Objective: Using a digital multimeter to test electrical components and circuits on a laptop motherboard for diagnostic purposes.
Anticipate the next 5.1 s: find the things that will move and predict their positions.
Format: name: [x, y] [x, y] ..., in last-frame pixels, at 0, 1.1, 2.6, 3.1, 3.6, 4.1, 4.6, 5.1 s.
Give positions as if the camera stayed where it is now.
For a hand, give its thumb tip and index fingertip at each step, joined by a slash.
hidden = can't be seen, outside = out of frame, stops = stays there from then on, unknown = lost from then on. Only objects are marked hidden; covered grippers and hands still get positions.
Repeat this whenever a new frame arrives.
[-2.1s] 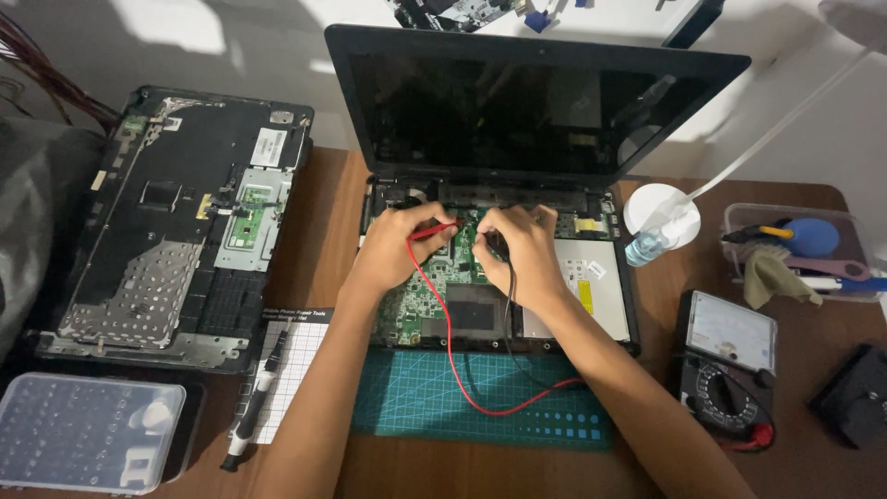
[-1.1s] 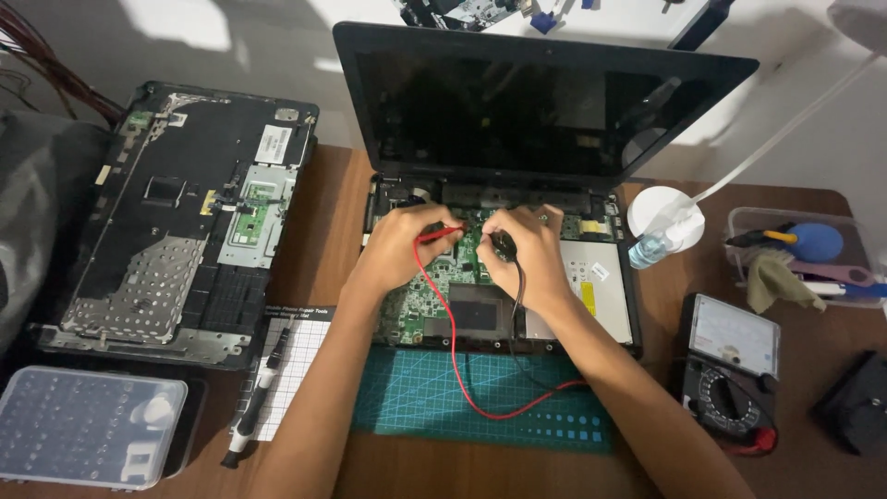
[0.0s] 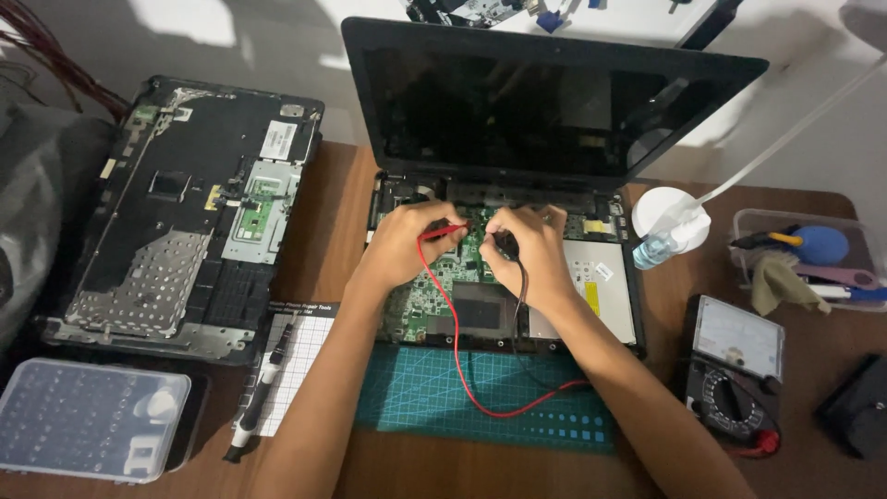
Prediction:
black multimeter probe: [506, 243] [505, 242] [505, 236] [506, 234] [514, 232] [512, 236] [529, 222] [526, 237]
left hand: [461, 237]/[461, 235] [470, 236]/[462, 233] [467, 232]/[467, 223] [465, 233]/[461, 227] [466, 228]/[465, 223] [468, 229]/[469, 221] [471, 229]/[469, 222] [469, 258]/[469, 249]
right hand: [488, 240]/[491, 235] [490, 237]/[492, 235] [485, 230]/[487, 226] [492, 227]/[487, 226] [500, 226]/[492, 220] [497, 229]/[491, 226] [513, 217]/[495, 211] [498, 232]/[490, 226]

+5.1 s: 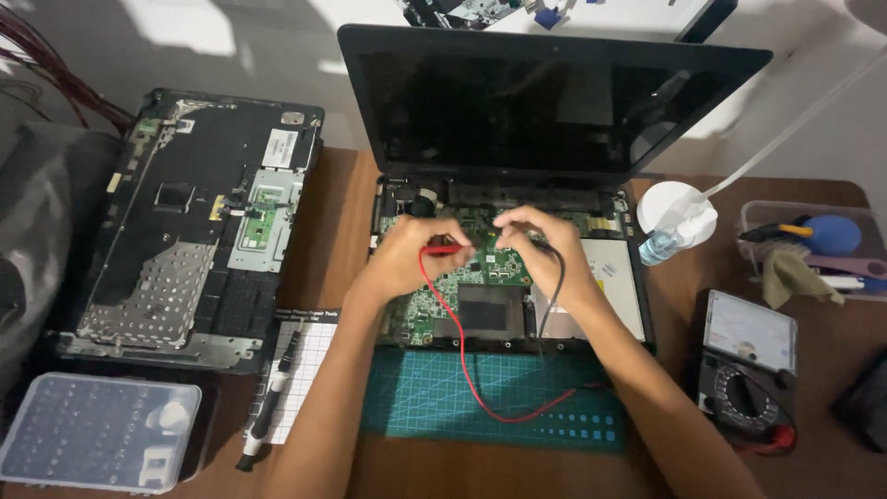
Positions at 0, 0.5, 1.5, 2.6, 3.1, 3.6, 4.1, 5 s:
red multimeter probe: [446, 249] [448, 260] [451, 258] [451, 259] [452, 258] [453, 257] [452, 258] [463, 261]
black multimeter probe: [531, 237] [536, 268] [534, 263] [535, 265] [536, 265] [535, 263] [551, 260] [546, 260]
left hand: [474, 260]/[473, 251] [477, 271]/[468, 262] [477, 271]/[467, 264] [480, 270]/[468, 266] [480, 270]/[468, 267] [481, 266]/[466, 266] [478, 268]/[468, 268] [494, 270]/[478, 267]
right hand: [502, 233]/[494, 227] [509, 265]/[507, 252] [512, 254]/[506, 253] [507, 258]/[506, 254] [509, 255]/[506, 254] [506, 258]/[503, 258] [526, 252]/[521, 247] [517, 254]/[513, 249]

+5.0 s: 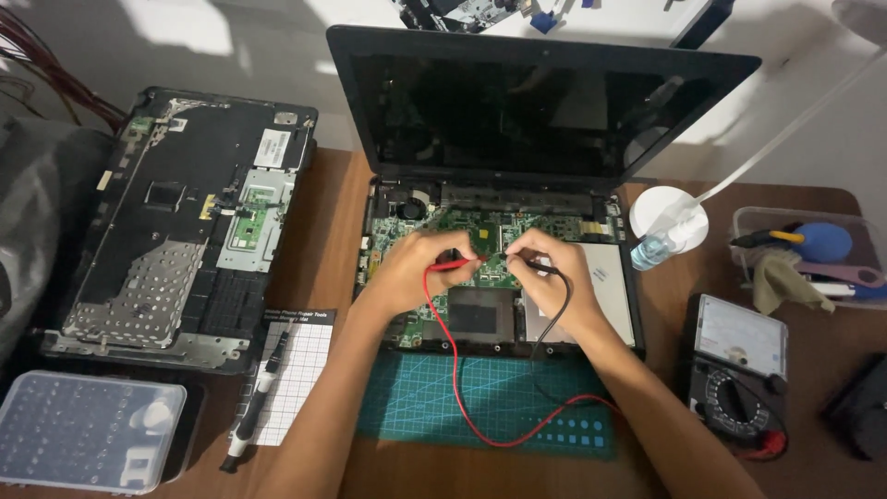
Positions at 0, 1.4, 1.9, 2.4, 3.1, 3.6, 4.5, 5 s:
red multimeter probe: [452, 265] [452, 263] [452, 263] [451, 263] [450, 249] [450, 247] [444, 247] [443, 247]
black multimeter probe: [536, 265] [535, 265] [535, 264] [533, 266] [522, 253] [518, 251] stops
left hand: [482, 274]/[467, 270] [480, 269]/[467, 268] [478, 270]/[463, 269] [478, 270]/[465, 267] [470, 249]/[465, 239] [469, 247]/[467, 236] [460, 253]/[457, 243] [459, 244]/[456, 244]
right hand: [507, 258]/[503, 253] [509, 259]/[504, 259] [508, 260]/[505, 256] [508, 257]/[504, 256] [505, 250]/[491, 239] stops

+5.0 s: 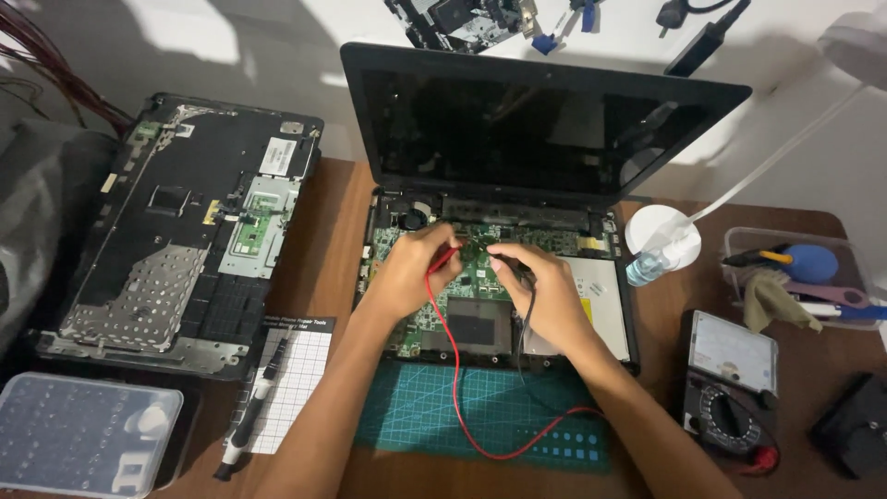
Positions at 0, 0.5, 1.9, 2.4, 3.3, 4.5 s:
red multimeter probe: [443, 258] [444, 259] [446, 263] [413, 266] [391, 251] [398, 267]
black multimeter probe: [513, 265] [508, 262] [509, 269] [510, 262] [481, 260] [460, 268]
left hand: [460, 255]/[457, 256] [459, 260]/[457, 255] [461, 259]/[461, 253] [391, 276]/[443, 250] [396, 262]/[397, 244] [404, 274]/[408, 264]
right hand: [495, 265]/[486, 251] [493, 261]/[484, 248] [485, 267]/[482, 256] [482, 248]/[475, 251] [454, 253]/[448, 250] [443, 266]/[430, 254]

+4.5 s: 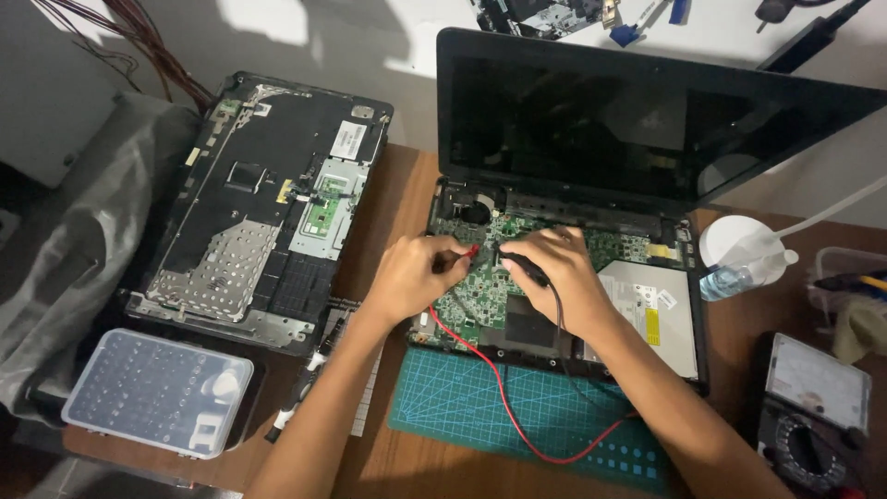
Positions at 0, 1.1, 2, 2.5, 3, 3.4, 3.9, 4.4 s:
red multimeter probe: [462, 259] [461, 245] [456, 240] stops
black multimeter probe: [525, 265] [552, 230] [534, 243] stops
left hand: [467, 266]/[470, 256] [463, 269]/[478, 234] [458, 242]/[467, 237] stops
right hand: [508, 261]/[496, 249] [533, 232]/[527, 220] [524, 238]/[510, 234] [518, 244]/[505, 237] stops

